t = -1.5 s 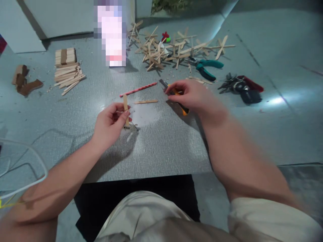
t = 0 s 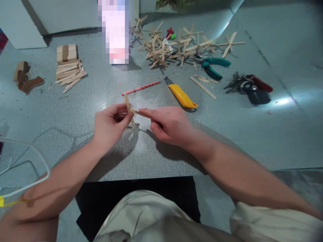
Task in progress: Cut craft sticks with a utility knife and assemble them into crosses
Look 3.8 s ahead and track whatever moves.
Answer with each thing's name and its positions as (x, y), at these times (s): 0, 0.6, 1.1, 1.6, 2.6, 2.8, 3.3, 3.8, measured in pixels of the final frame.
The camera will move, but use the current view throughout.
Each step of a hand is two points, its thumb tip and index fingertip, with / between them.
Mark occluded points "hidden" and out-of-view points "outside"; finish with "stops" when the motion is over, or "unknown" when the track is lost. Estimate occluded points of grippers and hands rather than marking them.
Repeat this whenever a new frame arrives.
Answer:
wooden craft stick: (129, 110) (132, 112) (134, 112) (133, 111) (132, 108) (131, 107) (109, 89) (134, 106)
wooden craft stick: (142, 114) (143, 114) (146, 117) (145, 115) (143, 114) (141, 115) (142, 113) (147, 98)
left hand: (135, 115)/(134, 106) (135, 117)/(136, 107) (135, 118)/(140, 111) (135, 118)/(138, 107) (130, 116)/(133, 110) (126, 115)/(132, 109) (116, 100)/(116, 96) (137, 114)/(135, 108)
right hand: (150, 121)/(135, 114) (147, 123)/(133, 116) (150, 122)/(136, 119) (149, 121)/(134, 116) (148, 116)/(137, 115) (145, 120)/(136, 117) (151, 120)/(141, 116) (150, 106)/(147, 102)

